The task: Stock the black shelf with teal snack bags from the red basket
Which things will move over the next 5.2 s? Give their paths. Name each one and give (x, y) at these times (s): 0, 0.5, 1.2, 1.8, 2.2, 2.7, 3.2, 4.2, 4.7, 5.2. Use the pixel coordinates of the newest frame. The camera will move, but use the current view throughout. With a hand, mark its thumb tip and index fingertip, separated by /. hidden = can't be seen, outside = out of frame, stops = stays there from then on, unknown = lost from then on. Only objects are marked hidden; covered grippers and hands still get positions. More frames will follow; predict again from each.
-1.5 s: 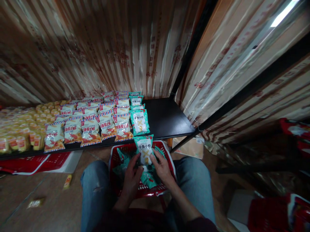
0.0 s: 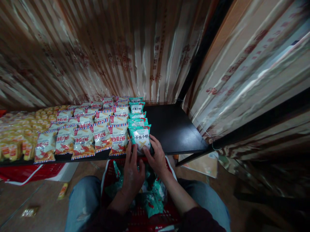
teal snack bag: (141, 140) (138, 138) (137, 137) (146, 140) (155, 141) (144, 139) (160, 136) (158, 110) (154, 105) (151, 102)
left hand: (139, 159)/(137, 144) (138, 159)/(136, 142) (137, 156)/(136, 141) (142, 160)/(142, 143) (149, 158)/(149, 142) (141, 157)/(142, 142) (153, 154)/(154, 140) (160, 122)/(161, 117) unknown
right hand: (145, 147)/(146, 138) (143, 147)/(148, 133) (141, 146)/(146, 132) (147, 149)/(152, 134) (154, 147)/(159, 133) (145, 146)/(149, 132) (158, 143)/(166, 133) (159, 116)/(163, 112) (155, 109)/(158, 106) (154, 106)/(156, 104)

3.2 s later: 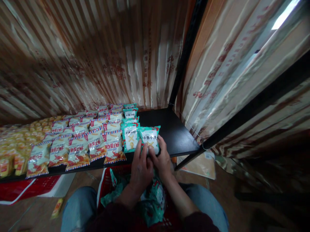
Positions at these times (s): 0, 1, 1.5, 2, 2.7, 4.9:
teal snack bag: (150, 140) (149, 115) (146, 110) (143, 108) (142, 108) (142, 116)
left hand: (146, 158)/(147, 144) (153, 127)/(154, 121) unknown
right hand: (151, 147)/(158, 136) (152, 121)/(155, 117) (148, 114)/(151, 111) (146, 112)/(148, 110) (147, 113)/(148, 108) (142, 207)/(140, 195)

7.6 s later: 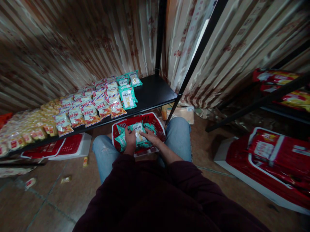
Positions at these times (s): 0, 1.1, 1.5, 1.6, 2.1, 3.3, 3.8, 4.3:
left hand: (135, 131)/(130, 126) (140, 130)/(136, 128) (142, 133)/(137, 130) (141, 134)/(137, 131) (137, 134)/(135, 132) (132, 135)/(135, 133) (131, 133)/(134, 132) (131, 134)/(133, 130)

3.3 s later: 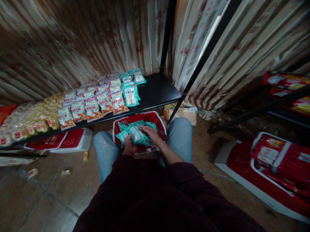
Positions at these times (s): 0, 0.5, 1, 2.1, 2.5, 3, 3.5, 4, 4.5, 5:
teal snack bag: (136, 135) (137, 132) (139, 130) (138, 131) (140, 130) (141, 130) (143, 128) (143, 126) (145, 120) (148, 113)
left hand: (133, 133)/(136, 131) (132, 131)/(135, 130) (132, 132)/(134, 128) (138, 132)/(137, 131) (139, 131)/(137, 130) (140, 130)/(139, 130) (143, 128)/(141, 129) (144, 126)/(141, 126) (144, 120)/(142, 121) (147, 115)/(143, 115)
right hand: (142, 129)/(139, 127) (141, 131)/(139, 128) (139, 133)/(138, 128) (142, 130)/(140, 126) (141, 129)/(140, 129) (145, 126)/(143, 130) (149, 124)/(146, 131) (150, 122)/(147, 128) (152, 121)/(151, 118) (154, 115)/(155, 113)

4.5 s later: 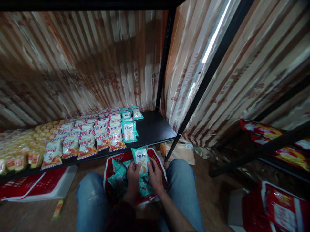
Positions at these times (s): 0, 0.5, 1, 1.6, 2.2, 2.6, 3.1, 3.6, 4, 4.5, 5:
teal snack bag: (141, 160) (145, 153) (147, 144) (148, 133) (147, 128) (146, 126) (147, 121) (144, 117) (140, 116) stops
left hand: (141, 162)/(139, 161) (144, 155)/(140, 153) (145, 150)/(139, 144) (146, 144)/(144, 135) (148, 139)/(145, 131) (149, 137)/(146, 129) (148, 129)/(145, 124) (146, 124)/(142, 120) (145, 119)/(140, 118) (144, 121)/(144, 118) (146, 121)/(144, 117)
right hand: (149, 163)/(148, 158) (152, 156)/(152, 152) (153, 145)/(154, 144) (154, 135)/(152, 135) (154, 130)/(152, 128) (153, 127)/(151, 126) (152, 124)/(151, 122) (149, 121)/(148, 118) (145, 119)/(145, 117) (143, 120)/(143, 117) (143, 119)/(144, 114)

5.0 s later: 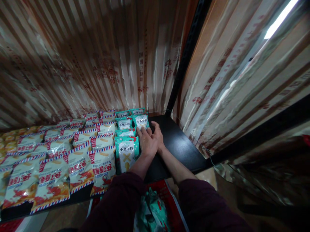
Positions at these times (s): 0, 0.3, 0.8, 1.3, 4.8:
left hand: (153, 134)/(150, 127) (150, 133)/(145, 125) (153, 134)/(146, 127) (157, 150)/(154, 144) outside
right hand: (148, 130)/(150, 122) (145, 125)/(145, 120) (149, 126)/(151, 121) (154, 141)/(152, 134) unknown

